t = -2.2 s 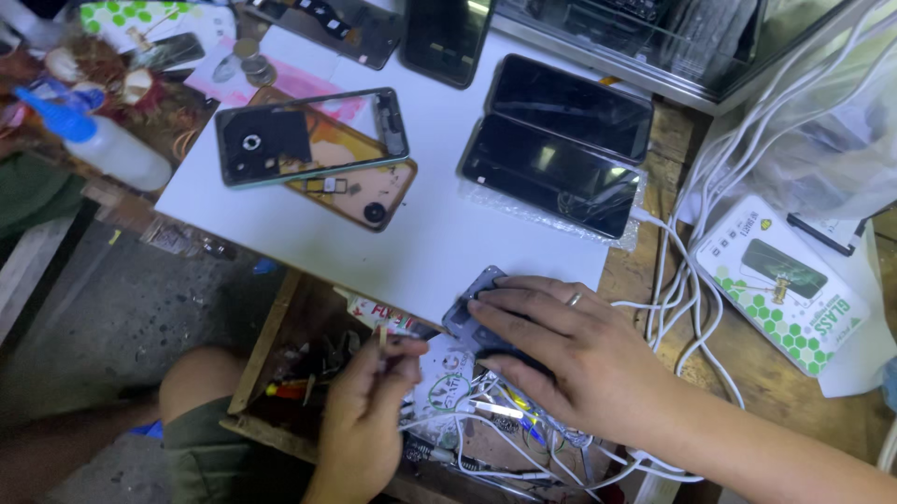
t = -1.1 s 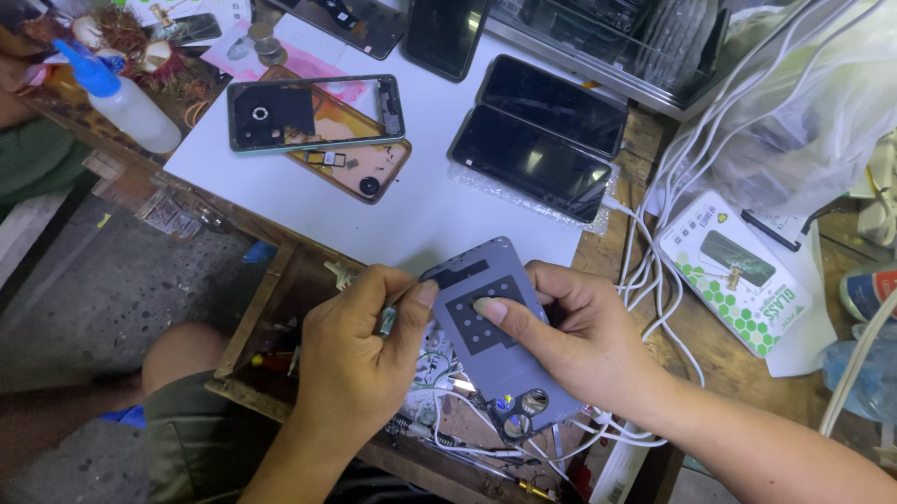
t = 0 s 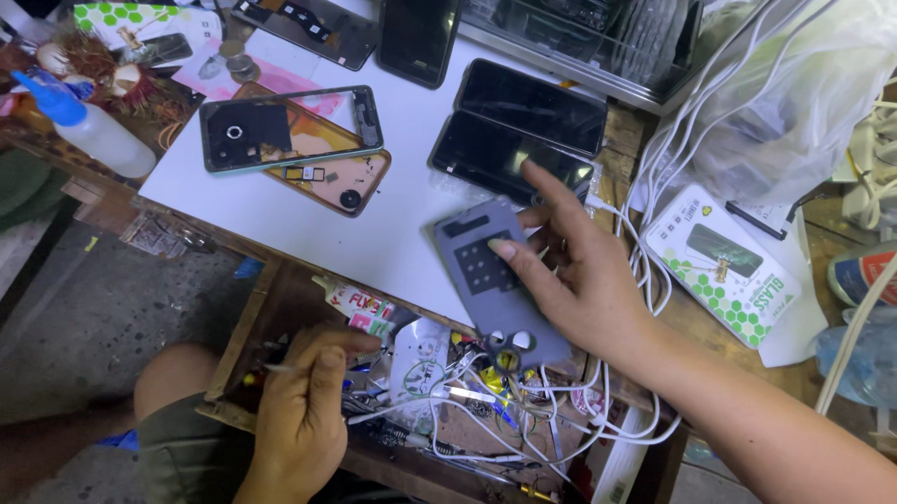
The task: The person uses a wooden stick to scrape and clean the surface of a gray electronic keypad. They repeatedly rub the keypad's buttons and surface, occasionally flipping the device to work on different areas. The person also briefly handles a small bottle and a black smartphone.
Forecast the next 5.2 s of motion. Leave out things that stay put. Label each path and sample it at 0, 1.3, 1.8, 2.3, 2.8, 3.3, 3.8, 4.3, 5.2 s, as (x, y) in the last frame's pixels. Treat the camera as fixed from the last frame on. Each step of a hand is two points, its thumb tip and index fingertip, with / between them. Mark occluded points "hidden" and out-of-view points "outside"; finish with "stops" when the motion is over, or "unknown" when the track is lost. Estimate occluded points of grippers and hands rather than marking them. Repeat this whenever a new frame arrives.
gray phone back cover with dotted black pad: (498, 284) (435, 351) (440, 345) (462, 333) (483, 247) (462, 255) (457, 251) (450, 246) (451, 238)
thin scraping stick: (297, 370) (283, 361) (282, 367) (280, 373) (279, 379) (376, 276) (398, 254) (393, 248) (402, 254)
left hand: (336, 343)/(368, 344) (328, 341)/(341, 312) (384, 352)/(371, 345) (299, 349)/(306, 353) (275, 332)/(342, 353) (411, 287)/(418, 278) (411, 257)/(402, 245) (412, 255)/(400, 245) (431, 263)/(417, 253)
right hand: (505, 252)/(529, 170) (458, 361)/(454, 363) (463, 361)/(460, 356) (486, 343)/(477, 347) (495, 264)/(492, 230) (488, 309)/(465, 264) (484, 311)/(461, 272) (487, 308)/(460, 266) (487, 306)/(458, 262)

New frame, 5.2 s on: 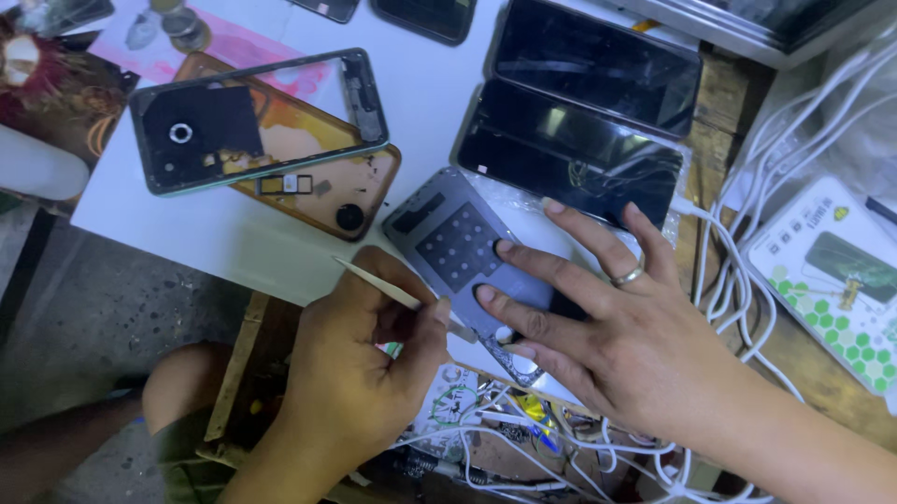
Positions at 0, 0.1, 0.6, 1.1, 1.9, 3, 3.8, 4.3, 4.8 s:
gray phone back cover with dotted black pad: (468, 269) (466, 267) (470, 273) (470, 278) (464, 278) (468, 298) (461, 300) stops
thin scraping stick: (404, 298) (391, 288) (408, 291) (408, 286) (413, 295) outside hidden hidden hidden
small squeeze bottle with blue nozzle: (28, 164) (28, 164) (28, 164) (28, 164) (28, 164) (28, 164) (123, 296) (343, 372) (338, 379)
left hand: (444, 307)/(425, 296) (434, 295)/(411, 284) (445, 302)/(423, 286) (444, 295)/(421, 284) (443, 308)/(423, 296) outside (182, 336)/(99, 313) (325, 408)/(330, 348) (319, 409)/(324, 350)
right hand: (521, 357)/(480, 301) (526, 352)/(481, 301) (520, 356)/(483, 302) (521, 354)/(481, 301) (523, 355)/(485, 305) (526, 356)/(513, 309) (541, 331)/(499, 314) (540, 331)/(496, 308) (540, 333)/(495, 308)

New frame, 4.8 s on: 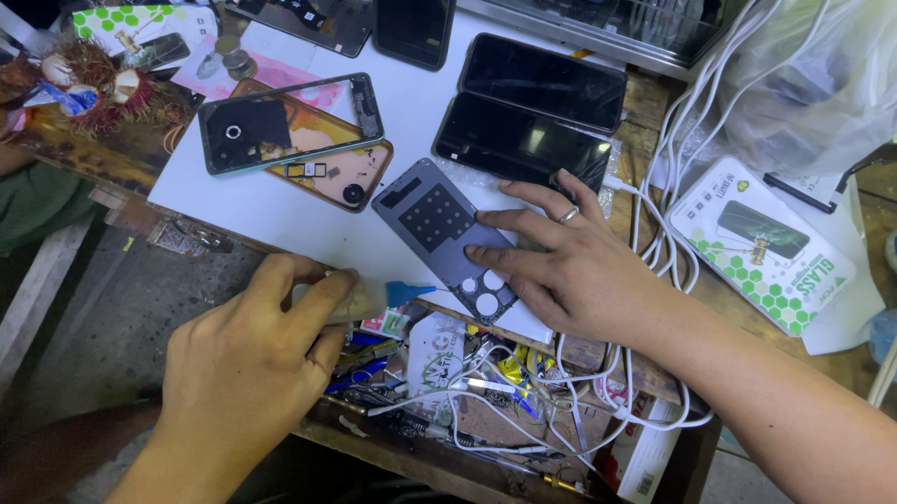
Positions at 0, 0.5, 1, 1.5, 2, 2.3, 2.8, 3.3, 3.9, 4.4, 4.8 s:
gray phone back cover with dotted black pad: (444, 239) (444, 239) (444, 239) (444, 239) (444, 239) (444, 239) (444, 239) (444, 239) (446, 232) (448, 223) (447, 216)
thin scraping stick: hidden hidden hidden hidden hidden hidden hidden hidden (386, 290) (422, 250) (417, 214)
small squeeze bottle with blue nozzle: (356, 300) (362, 303) (369, 304) (391, 325) (401, 323) (412, 315) (352, 303) (102, 138) (121, 144) stops
left hand: (339, 328)/(346, 280) (349, 331)/(351, 284) (353, 335)/(358, 289) (373, 356)/(383, 302) (379, 352)/(388, 302) (387, 343)/(397, 297) (353, 333)/(330, 267) (151, 167)/(106, 161) (359, 246)/(399, 290) (423, 250)/(418, 241) (433, 231)/(426, 217)
right hand: (516, 285)/(480, 264) (515, 284)/(479, 262) (515, 285)/(479, 264) (513, 284)/(478, 266) (518, 284)/(477, 268) (520, 284)/(473, 269) (522, 288)/(479, 272) (520, 286)/(480, 257) (495, 356)/(468, 263) (492, 333)/(476, 266) (489, 332)/(470, 263)

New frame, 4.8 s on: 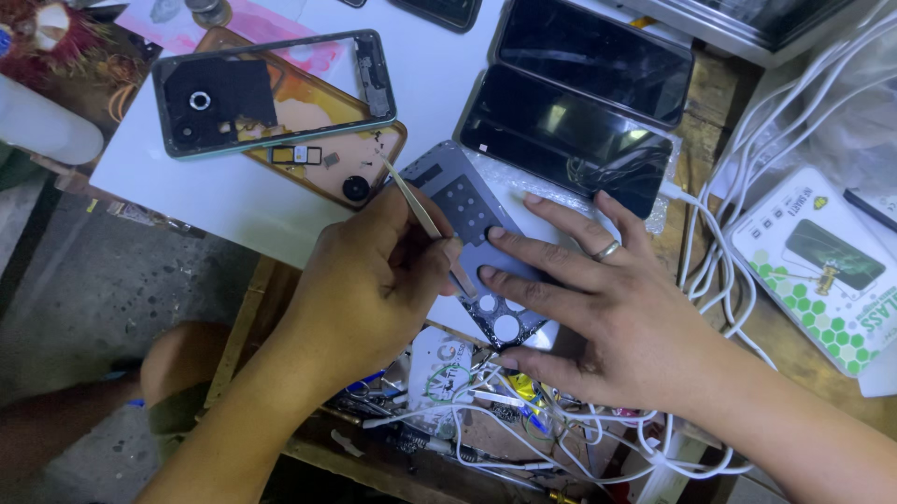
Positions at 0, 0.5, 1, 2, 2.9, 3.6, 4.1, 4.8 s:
gray phone back cover with dotted black pad: (469, 238) (457, 248) (456, 244) (461, 240) (460, 242) (463, 243) (457, 237) (450, 245)
thin scraping stick: (429, 227) (440, 251) (441, 250) (425, 262) (416, 255) (406, 258) (411, 276) (418, 275)
left hand: (449, 249)/(440, 231) (453, 267)/(439, 262) (455, 269)/(440, 261) (451, 279)/(440, 263) (438, 265)/(430, 246) (434, 268)/(424, 250) (438, 286)/(423, 275) (448, 287)/(440, 266)

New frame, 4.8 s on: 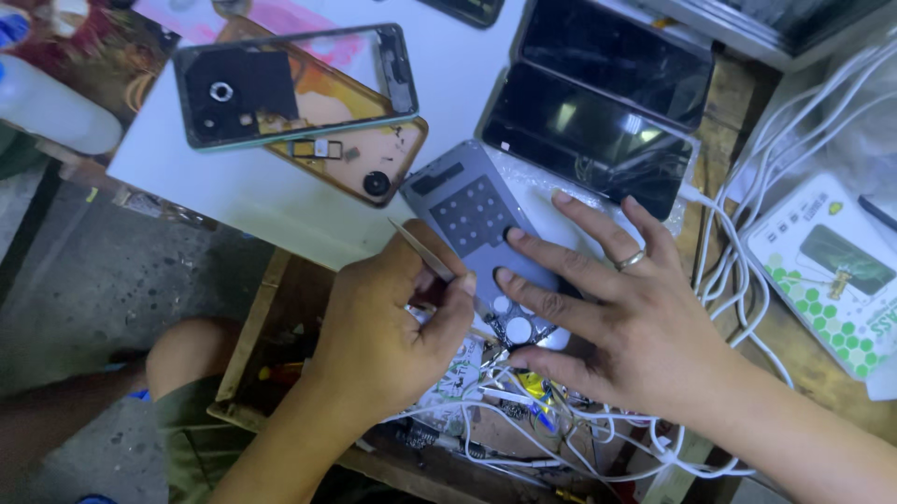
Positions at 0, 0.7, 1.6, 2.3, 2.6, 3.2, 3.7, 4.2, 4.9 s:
gray phone back cover with dotted black pad: (481, 239) (488, 243) (490, 246) (488, 243) (492, 248) (491, 247) (489, 244) (486, 240) (466, 263)
thin scraping stick: (440, 269) (454, 269) (459, 274) (457, 271) (461, 273) (459, 270) (457, 267) (452, 261) (334, 359)
left hand: (469, 282)/(462, 261) (479, 287)/(471, 267) (487, 283)/(485, 264) (481, 288)/(473, 275) (489, 289)/(486, 273) (488, 290)/(478, 273) (482, 281)/(471, 272) (476, 278)/(471, 258) (365, 366)/(404, 378)
right hand: (515, 370)/(501, 284) (519, 373)/(508, 287) (523, 375)/(511, 286) (516, 374)/(509, 288) (521, 378)/(512, 288) (520, 379)/(511, 291) (521, 373)/(512, 289) (517, 369)/(508, 284) (514, 382)/(488, 309)

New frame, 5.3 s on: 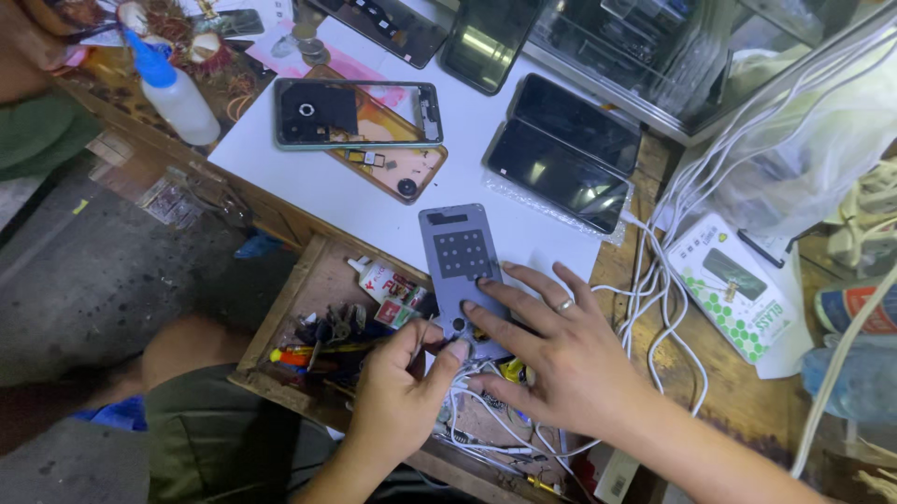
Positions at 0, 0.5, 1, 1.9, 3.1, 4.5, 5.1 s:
gray phone back cover with dotted black pad: (467, 277) (562, 402) (545, 485) (632, 386) (623, 381) (568, 391) (504, 333)
left hand: (460, 346)/(446, 348) (450, 439)/(443, 411) (445, 442)/(446, 415) (398, 407)/(388, 395) (427, 385)/(450, 394) (469, 392)/(468, 391) (594, 229)/(572, 246)
right hand: (481, 383)/(473, 310) (510, 422)/(507, 413) (492, 446)/(489, 422) (600, 390)/(591, 375) (586, 386)/(568, 375) (567, 474)/(535, 422) (525, 377)/(501, 382)

